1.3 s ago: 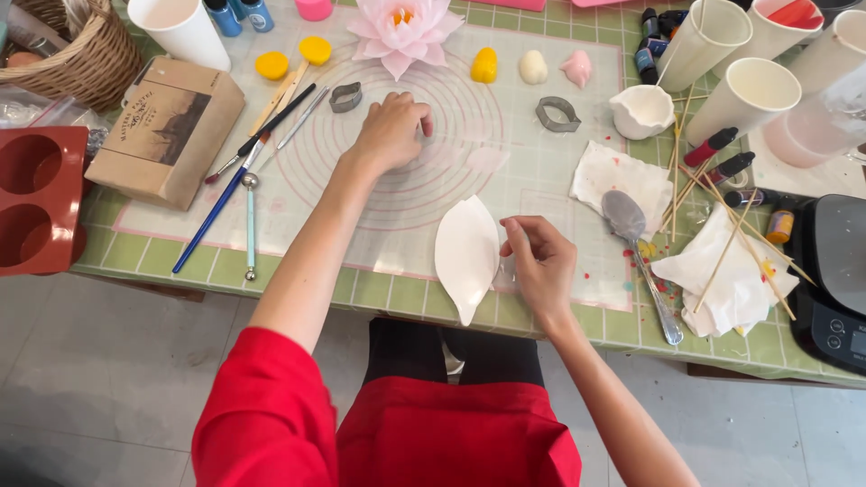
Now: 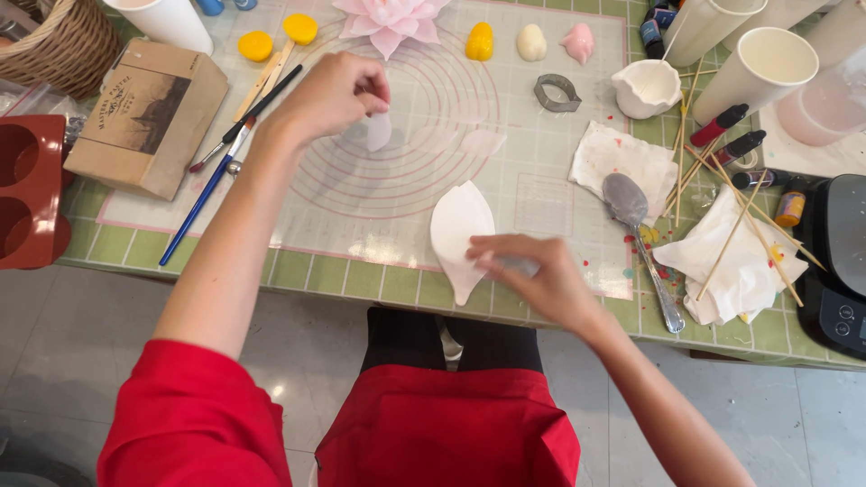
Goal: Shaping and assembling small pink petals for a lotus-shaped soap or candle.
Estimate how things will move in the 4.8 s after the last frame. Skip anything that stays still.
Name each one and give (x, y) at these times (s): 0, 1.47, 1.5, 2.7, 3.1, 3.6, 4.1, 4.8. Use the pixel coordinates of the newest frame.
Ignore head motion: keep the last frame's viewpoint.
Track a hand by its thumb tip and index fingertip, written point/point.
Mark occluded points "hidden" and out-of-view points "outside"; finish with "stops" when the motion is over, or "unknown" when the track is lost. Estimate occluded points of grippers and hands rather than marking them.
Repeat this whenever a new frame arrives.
white petal veiner mold, top half: (461, 237) (485, 183) (486, 183) (465, 221) stops
thin pink petal: (377, 131) (457, 245) (457, 245) (454, 266) hidden hidden hidden hidden
left hand: (380, 108)/(382, 104) (450, 230)/(457, 216) (449, 233)/(456, 220) (433, 234)/(440, 209) (430, 244)/(440, 222) (431, 249)/(443, 225) (444, 262)/(447, 232) (446, 304)/(450, 290)
right hand: (483, 274)/(475, 253) (525, 151)/(504, 166) (525, 153)/(504, 167) (467, 263)/(466, 242) (460, 289)/(458, 265) (478, 294)/(460, 271) (472, 303)/(466, 276) (475, 318)/(466, 272)

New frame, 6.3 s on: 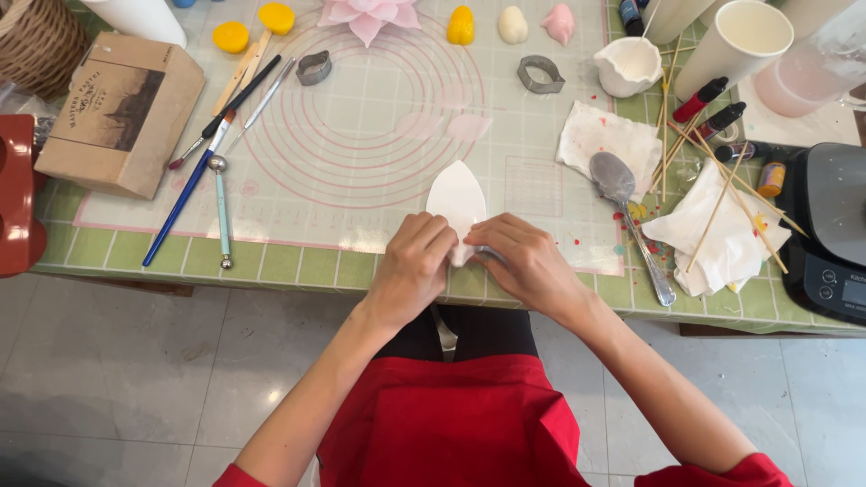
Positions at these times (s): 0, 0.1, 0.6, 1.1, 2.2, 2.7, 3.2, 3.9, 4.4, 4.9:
white petal veiner mold, bottom half: (459, 258) (456, 264) (457, 255) (459, 250) (458, 237) (458, 239) (455, 236) (459, 226) (468, 237) (461, 258)
left hand: (445, 249)/(449, 247) (445, 249)/(447, 250) (473, 273)/(462, 231) (466, 271)/(458, 235) (436, 227)/(440, 223) (442, 235)/(446, 210) (450, 228)/(444, 219) (440, 222)/(447, 215) (462, 248)/(458, 221) (451, 267)/(461, 247)
right hand: (483, 261)/(472, 242) (483, 267)/(470, 242) (483, 256)/(475, 237) (483, 254)/(474, 235) (489, 245)/(473, 221) (486, 222)/(473, 210) (480, 231)/(469, 207) (484, 224)/(467, 208) (482, 231)/(469, 215) (496, 259)/(484, 222)

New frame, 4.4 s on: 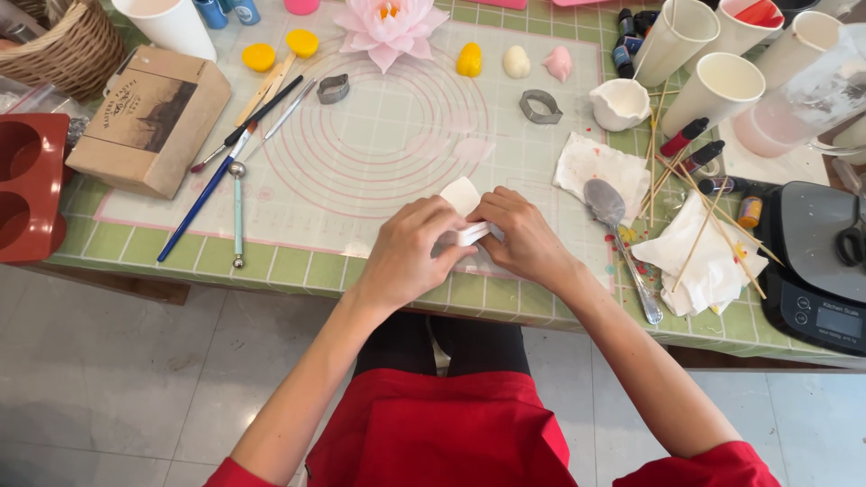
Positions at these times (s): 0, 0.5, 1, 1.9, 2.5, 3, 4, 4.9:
white petal veiner mold, top half: (463, 206) (460, 217) (464, 221) (462, 201) (462, 228) (457, 197) stops
white petal veiner mold, bottom half: (472, 238) (466, 257) (461, 267) (461, 267) (461, 267) hidden hidden hidden
thin pink petal: hidden hidden hidden (468, 237) (508, 245) (487, 246) (485, 236) (484, 228)
teal ball tool with metal ends: (238, 214) (238, 214) (238, 214) (238, 214) (238, 214) (238, 214) (371, 222) (458, 257)
left hand: (465, 250)/(463, 225) (454, 269)/(464, 250) (448, 266)/(451, 254) (435, 220)/(443, 212) (480, 240)/(477, 211) (488, 230)/(478, 218) (367, 232)/(357, 232) (457, 257)/(442, 261)
right hand: (483, 238)/(473, 222) (497, 262)/(487, 227) (511, 243)/(501, 231) (481, 237)/(475, 215) (524, 252)/(493, 237) (525, 201)/(460, 183) (534, 197)/(461, 182) (546, 199)/(466, 186)

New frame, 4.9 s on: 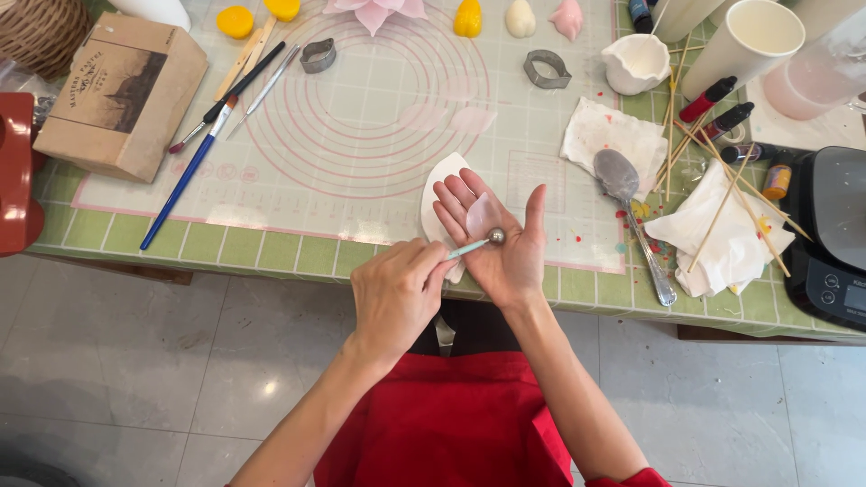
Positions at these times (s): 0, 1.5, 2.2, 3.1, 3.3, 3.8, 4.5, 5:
thin pink petal: (483, 219) (484, 235) (495, 236) (492, 233) (494, 236) (493, 231) (494, 236) (498, 238)
teal ball tool with metal ends: (453, 254) (456, 212) (453, 241) (451, 253) (452, 239) (440, 252) (442, 258) (452, 268)
left hand: (453, 254)/(436, 258) (478, 227)/(468, 222) (448, 250)/(435, 254) (449, 258)/(434, 261) (452, 246)/(435, 253) (438, 253)/(421, 251) (437, 261)/(424, 263) (448, 269)/(436, 274)
right hand: (550, 187)/(463, 172) (562, 185)/(472, 159) (568, 187)/(490, 158) (568, 188)/(486, 159) (564, 189)/(484, 163) (560, 188)/(485, 163) stops

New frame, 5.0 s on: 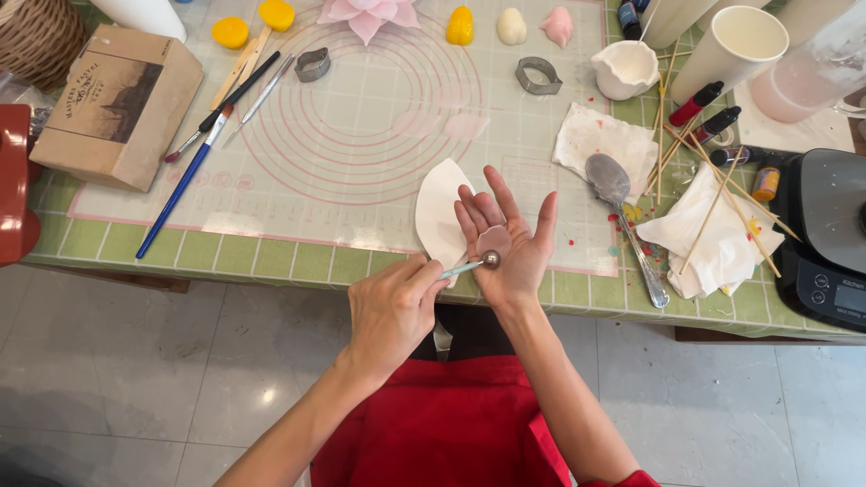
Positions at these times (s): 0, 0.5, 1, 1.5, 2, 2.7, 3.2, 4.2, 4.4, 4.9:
thin pink petal: (494, 243) (495, 238) (494, 234) (492, 239) (486, 216) (454, 233) (452, 250) (460, 255) stops
teal ball tool with metal ends: (448, 273) (449, 245) (446, 237) (440, 241) (402, 211) (275, 185) stops
left hand: (445, 275)/(433, 280) (449, 248)/(425, 263) (442, 233)/(422, 261) (438, 235)/(421, 263) (396, 199)/(394, 242) (347, 179)/(331, 167) (448, 229)/(434, 216) (441, 247)/(446, 229) (438, 252)/(443, 236) (441, 245)/(445, 235)
right hand: (560, 194)/(486, 169) (549, 191)/(480, 169) (532, 188)/(478, 171) (540, 189)/(480, 170) (513, 175)/(467, 163) (463, 247)/(433, 166) (452, 236)/(447, 174) (458, 237)/(437, 241) stops

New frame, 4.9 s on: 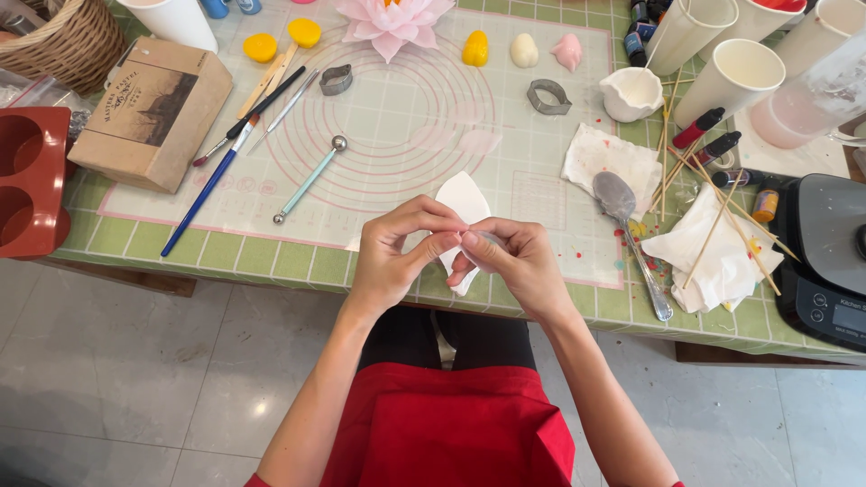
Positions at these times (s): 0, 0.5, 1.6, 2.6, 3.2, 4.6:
thin pink petal: (475, 250) (472, 243) (456, 237) (464, 211) (467, 220) (418, 81)
left hand: (458, 243)/(462, 233) (451, 228)/(459, 222) (439, 222)/(442, 214) (456, 196)/(462, 184) (463, 193)/(467, 185) (425, 82)/(426, 76)
right hand: (469, 239)/(454, 245) (469, 234)/(454, 238) (476, 238)/(463, 227) (471, 215)/(467, 206) (479, 204)/(476, 195) (495, 197)/(493, 178)

